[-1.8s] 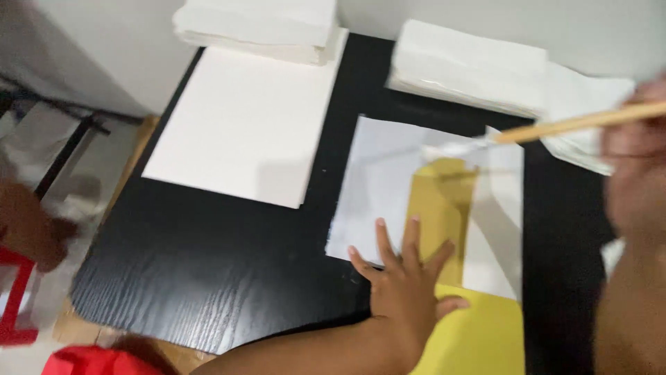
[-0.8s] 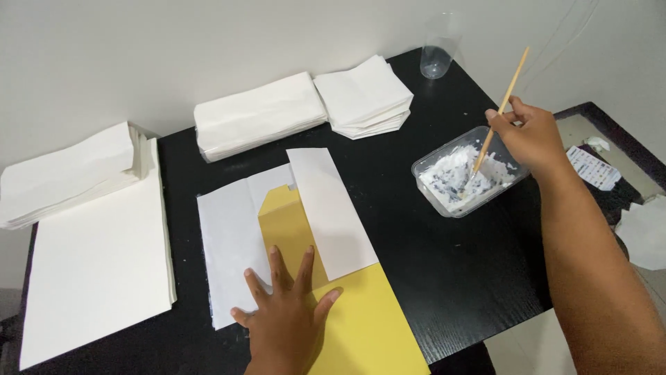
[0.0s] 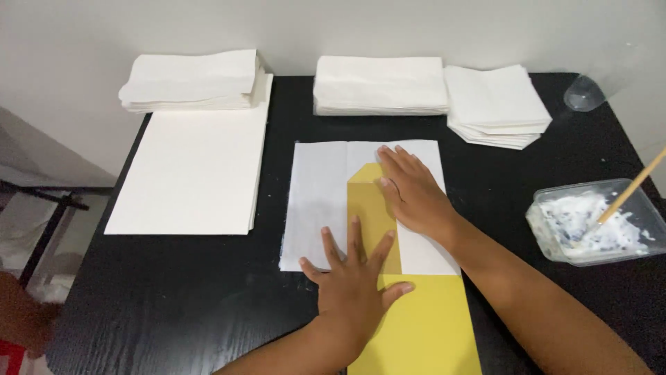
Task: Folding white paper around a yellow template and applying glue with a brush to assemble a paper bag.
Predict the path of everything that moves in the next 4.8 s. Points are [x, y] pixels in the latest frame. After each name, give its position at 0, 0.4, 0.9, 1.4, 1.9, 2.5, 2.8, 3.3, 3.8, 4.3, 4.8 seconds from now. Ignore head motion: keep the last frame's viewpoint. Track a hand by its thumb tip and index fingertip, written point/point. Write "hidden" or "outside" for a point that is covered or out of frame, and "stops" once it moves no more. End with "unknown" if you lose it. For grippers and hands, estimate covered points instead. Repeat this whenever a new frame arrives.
left hand: [410, 285]/[388, 232] [409, 284]/[388, 233] [409, 283]/[392, 234] [383, 314]/[340, 277] [374, 309]/[346, 271] [331, 270]/[331, 234] [328, 276]/[338, 266] [329, 212]/[331, 202] [338, 152]/[337, 139] [335, 150]/[335, 144] [320, 148]/[316, 144]

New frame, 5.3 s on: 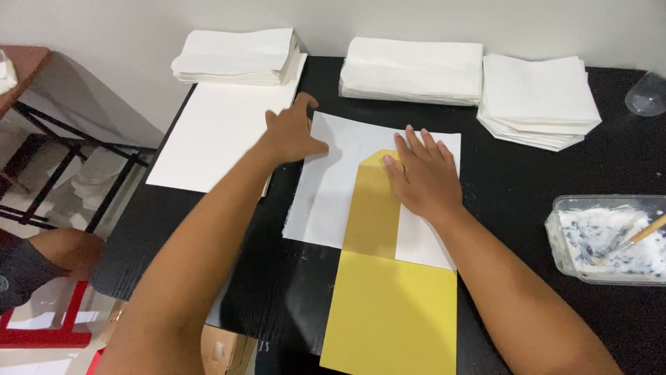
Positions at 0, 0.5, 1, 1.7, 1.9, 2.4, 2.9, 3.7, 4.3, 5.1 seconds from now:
creased white paper sheet: [369, 187] [368, 188] [368, 188] [366, 188] [367, 189] [370, 192] [380, 190] [406, 195] stops
left hand: [325, 150]/[314, 113] [322, 158]/[307, 114] [324, 178]/[302, 140] [337, 185]/[295, 149] [319, 191]/[289, 179] [348, 241]/[332, 203] [341, 220]/[342, 201] [377, 244]/[390, 212] [397, 274]/[409, 231] [433, 149]/[429, 130]
right hand: [386, 156]/[396, 140] [386, 156]/[396, 141] [387, 157]/[397, 141] [387, 156]/[396, 141] [386, 156]/[396, 140] [424, 163]/[415, 123] [433, 164]/[426, 124] [457, 135]/[436, 115] [457, 134]/[437, 115] [480, 131]/[451, 111]

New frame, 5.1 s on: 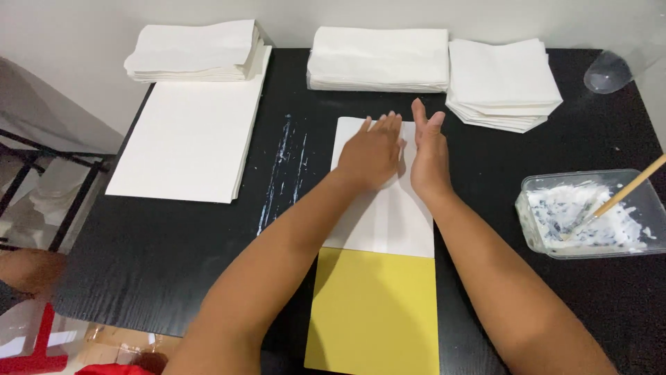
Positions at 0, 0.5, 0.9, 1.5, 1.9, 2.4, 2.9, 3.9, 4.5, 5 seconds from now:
left hand: [403, 139]/[399, 119] [388, 189]/[387, 154] [394, 317]/[392, 274] [414, 146]/[405, 123] [407, 219]/[398, 175] [399, 197]/[397, 165] [415, 168]/[393, 132] [400, 154]/[398, 133] [403, 278]/[395, 224] [374, 205]/[381, 174]

